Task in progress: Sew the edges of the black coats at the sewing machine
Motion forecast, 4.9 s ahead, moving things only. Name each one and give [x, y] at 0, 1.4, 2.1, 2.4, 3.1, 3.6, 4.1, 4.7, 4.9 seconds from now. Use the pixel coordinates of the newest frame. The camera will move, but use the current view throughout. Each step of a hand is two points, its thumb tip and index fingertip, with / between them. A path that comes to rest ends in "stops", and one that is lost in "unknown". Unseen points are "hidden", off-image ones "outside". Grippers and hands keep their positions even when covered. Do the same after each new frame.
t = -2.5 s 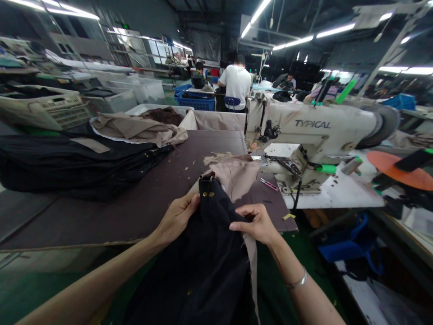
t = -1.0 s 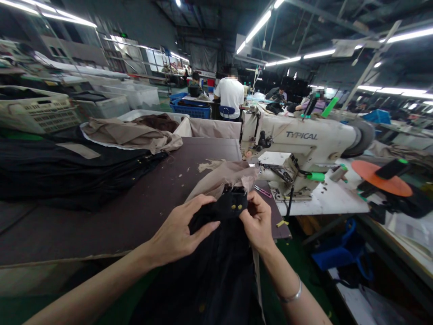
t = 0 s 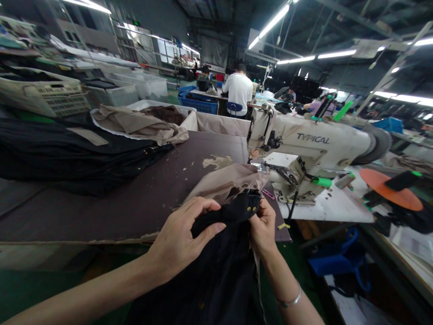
black coat with beige lining: [218, 248] [207, 243] [204, 242] [203, 237] [204, 236] [207, 237] [203, 237] [202, 243] [203, 239]
left hand: [219, 221]/[218, 208] [215, 196]/[228, 189] [171, 191]/[172, 197] [174, 197]/[178, 201] [171, 212]/[187, 186] [212, 217]/[206, 215] [215, 214]/[206, 213] [190, 224]/[209, 219] [192, 218]/[212, 203]
right hand: [244, 208]/[247, 210] [234, 232]/[239, 236] [231, 232]/[225, 227] [230, 201]/[217, 177] [233, 234]/[225, 198] [230, 235]/[229, 198] [220, 213]/[221, 211] [233, 187]/[237, 201] [226, 185]/[234, 199]

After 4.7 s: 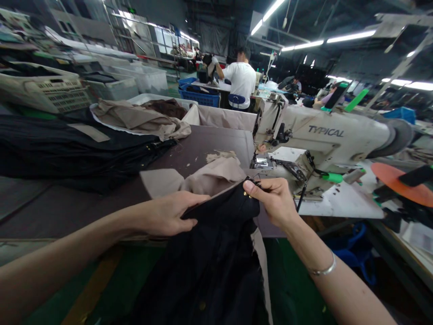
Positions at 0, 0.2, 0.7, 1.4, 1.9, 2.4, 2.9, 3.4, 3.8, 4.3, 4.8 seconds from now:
black coat with beige lining: [211, 246] [212, 242] [214, 228] [213, 245] [216, 245] [215, 248] [214, 250] [206, 249] [207, 252] [209, 259] [212, 264]
left hand: [198, 225]/[216, 220] [199, 218]/[219, 203] [228, 280]/[244, 272] [236, 210]/[231, 198] [236, 211]/[234, 199] [236, 215]/[235, 209] [220, 207]/[224, 205] [226, 203]/[221, 199] [222, 204]/[220, 200] [207, 234]/[221, 243] [209, 240]/[220, 248]
right hand: [243, 186]/[246, 201] [235, 185]/[244, 199] [226, 184]/[232, 196] [231, 204]/[243, 204] [242, 214]/[241, 208] [239, 219]/[236, 190] [237, 211]/[234, 211] [229, 206]/[234, 214] [230, 208]/[227, 200] [235, 239]/[240, 239] [242, 241]/[252, 252]

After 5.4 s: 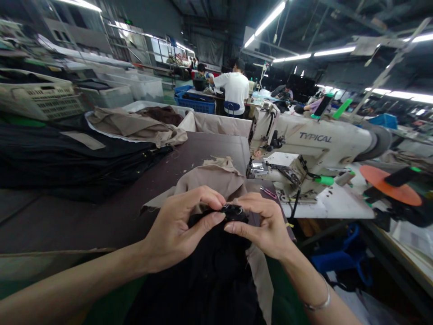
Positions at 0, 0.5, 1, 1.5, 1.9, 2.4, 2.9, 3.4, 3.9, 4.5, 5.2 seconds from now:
black coat with beige lining: [213, 255] [214, 256] [211, 251] [214, 248] [215, 250] [219, 253] [219, 249] [222, 249] [219, 248] [224, 247] [224, 247]
left hand: [218, 216]/[220, 214] [233, 210]/[231, 207] [249, 191]/[226, 202] [224, 199]/[227, 198] [218, 206]/[226, 209] [233, 211]/[231, 219] [243, 198]/[234, 203] [231, 202]/[233, 210] [250, 194]/[237, 201] [233, 203]/[237, 200] [229, 205]/[233, 209]
right hand: [226, 232]/[227, 210] [223, 228]/[223, 213] [219, 230]/[223, 226] [221, 223]/[223, 216] [221, 223]/[223, 215] [223, 221]/[226, 219] [226, 221]/[230, 218] [227, 224]/[225, 213] [228, 223]/[234, 226] [229, 224]/[229, 220] [226, 226]/[227, 212]

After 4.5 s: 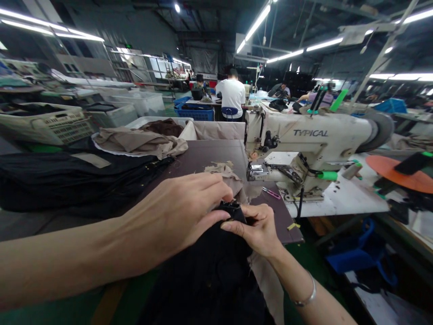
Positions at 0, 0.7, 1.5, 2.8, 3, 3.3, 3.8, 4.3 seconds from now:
left hand: [223, 209]/[228, 206] [220, 211]/[225, 215] [223, 213]/[226, 218] [215, 214]/[215, 212] [217, 215]/[219, 207] [219, 213]/[220, 211] [223, 210]/[223, 211] [222, 208]/[223, 210]
right hand: [222, 231]/[224, 226] [221, 232]/[221, 218] [224, 231]/[221, 219] [223, 231]/[223, 230] [223, 231]/[222, 229] [224, 228]/[227, 230] [225, 228]/[225, 228] [225, 227]/[226, 227]

